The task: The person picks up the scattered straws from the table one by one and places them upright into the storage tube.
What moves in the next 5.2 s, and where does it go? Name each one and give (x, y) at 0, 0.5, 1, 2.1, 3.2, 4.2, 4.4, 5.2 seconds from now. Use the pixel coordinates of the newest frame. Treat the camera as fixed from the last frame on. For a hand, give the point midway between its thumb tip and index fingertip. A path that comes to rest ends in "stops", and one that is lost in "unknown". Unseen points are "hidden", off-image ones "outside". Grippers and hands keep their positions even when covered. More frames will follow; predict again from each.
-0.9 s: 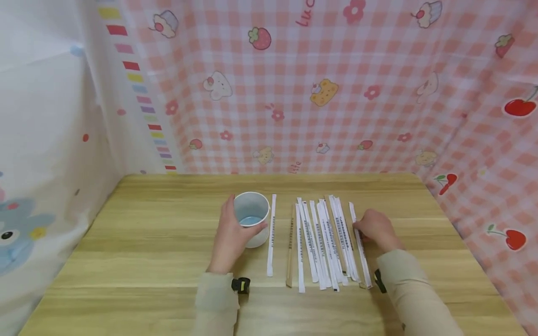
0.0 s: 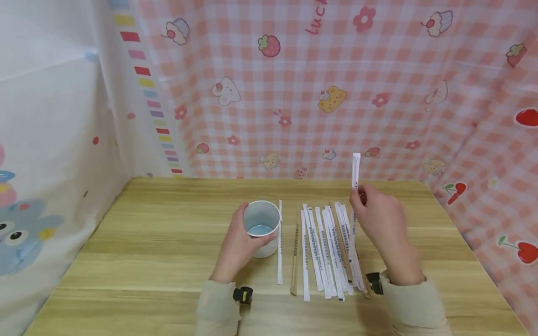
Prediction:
white paper-wrapped straw: (354, 202) (329, 192) (293, 196) (267, 223) (277, 207) stops
brown paper-wrapped straw: hidden hidden hidden hidden hidden (356, 244) (356, 244) (381, 197)
right hand: (350, 193) (328, 189) (290, 196) (265, 230) (346, 209) (347, 238) (351, 234) (369, 196)

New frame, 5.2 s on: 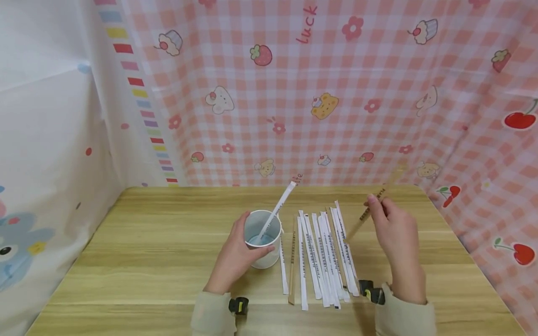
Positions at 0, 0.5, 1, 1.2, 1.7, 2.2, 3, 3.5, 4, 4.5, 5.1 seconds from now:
brown paper-wrapped straw: (376, 203) (362, 208) (312, 207) (305, 205) (280, 216) (278, 217) (272, 212) stops
white paper-wrapped straw: (347, 245) (347, 245) (347, 245) (347, 245) (347, 245) (347, 245) (347, 245) (347, 245) (347, 242) (347, 242) (352, 227)
right hand: (364, 201) (333, 197) (298, 208) (292, 209) (280, 222) (276, 228) (307, 213) (338, 220) (345, 237) (341, 242) (345, 228)

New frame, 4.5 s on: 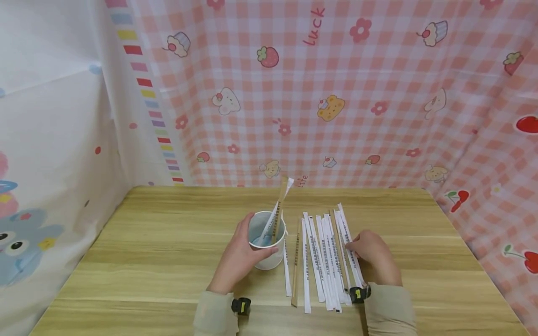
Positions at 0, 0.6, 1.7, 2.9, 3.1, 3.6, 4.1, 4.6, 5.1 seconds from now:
white paper-wrapped straw: (351, 245) (357, 230) (318, 194) (281, 210) (272, 211) stops
right hand: (345, 245) (350, 231) (300, 210) (278, 224) (277, 224) (298, 215) (334, 221) (337, 241) (337, 242)

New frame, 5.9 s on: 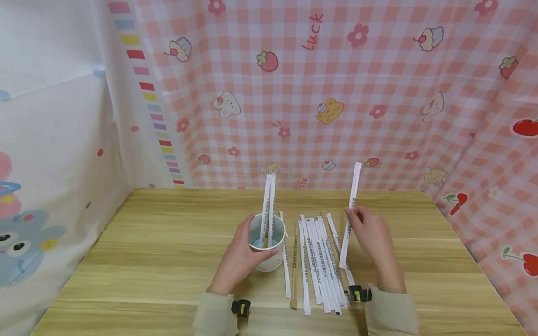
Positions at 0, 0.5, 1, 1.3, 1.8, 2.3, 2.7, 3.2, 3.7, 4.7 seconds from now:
white paper-wrapped straw: (351, 215) (360, 193) (321, 204) (304, 209) (300, 212) (319, 203) (304, 208) (282, 218) (283, 220) (276, 211)
right hand: (342, 212) (341, 202) (307, 209) (295, 217) (293, 219) (303, 210) (293, 215) (280, 228) (280, 227) (331, 236)

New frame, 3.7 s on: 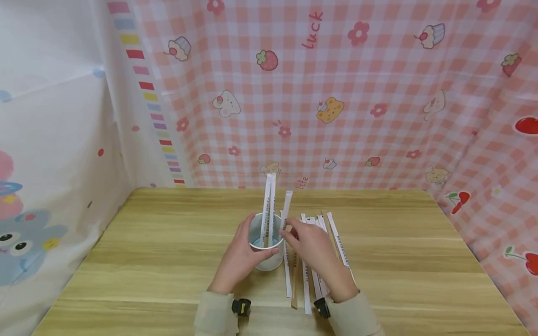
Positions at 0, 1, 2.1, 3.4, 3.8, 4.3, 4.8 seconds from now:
white paper-wrapped straw: (283, 219) (275, 210) stops
white paper-wrapped straw: (342, 253) (342, 253) (347, 241) (305, 209) (297, 213) (290, 218) (287, 217)
right hand: (281, 226) (332, 235) (339, 235) (294, 214) (288, 221) (282, 229) (280, 229)

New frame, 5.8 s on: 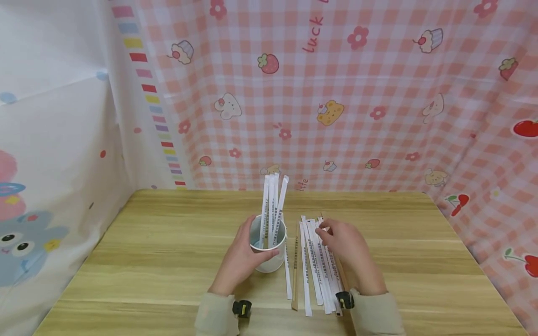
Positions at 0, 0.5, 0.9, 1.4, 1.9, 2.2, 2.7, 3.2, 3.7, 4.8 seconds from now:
white paper-wrapped straw: hidden hidden hidden hidden (331, 259) (331, 259) (331, 259) (330, 260) (329, 252) (309, 209)
right hand: (313, 227) (316, 235) (314, 242) (307, 253) (313, 250) (322, 244) (325, 249) (326, 252) (324, 247) (297, 215)

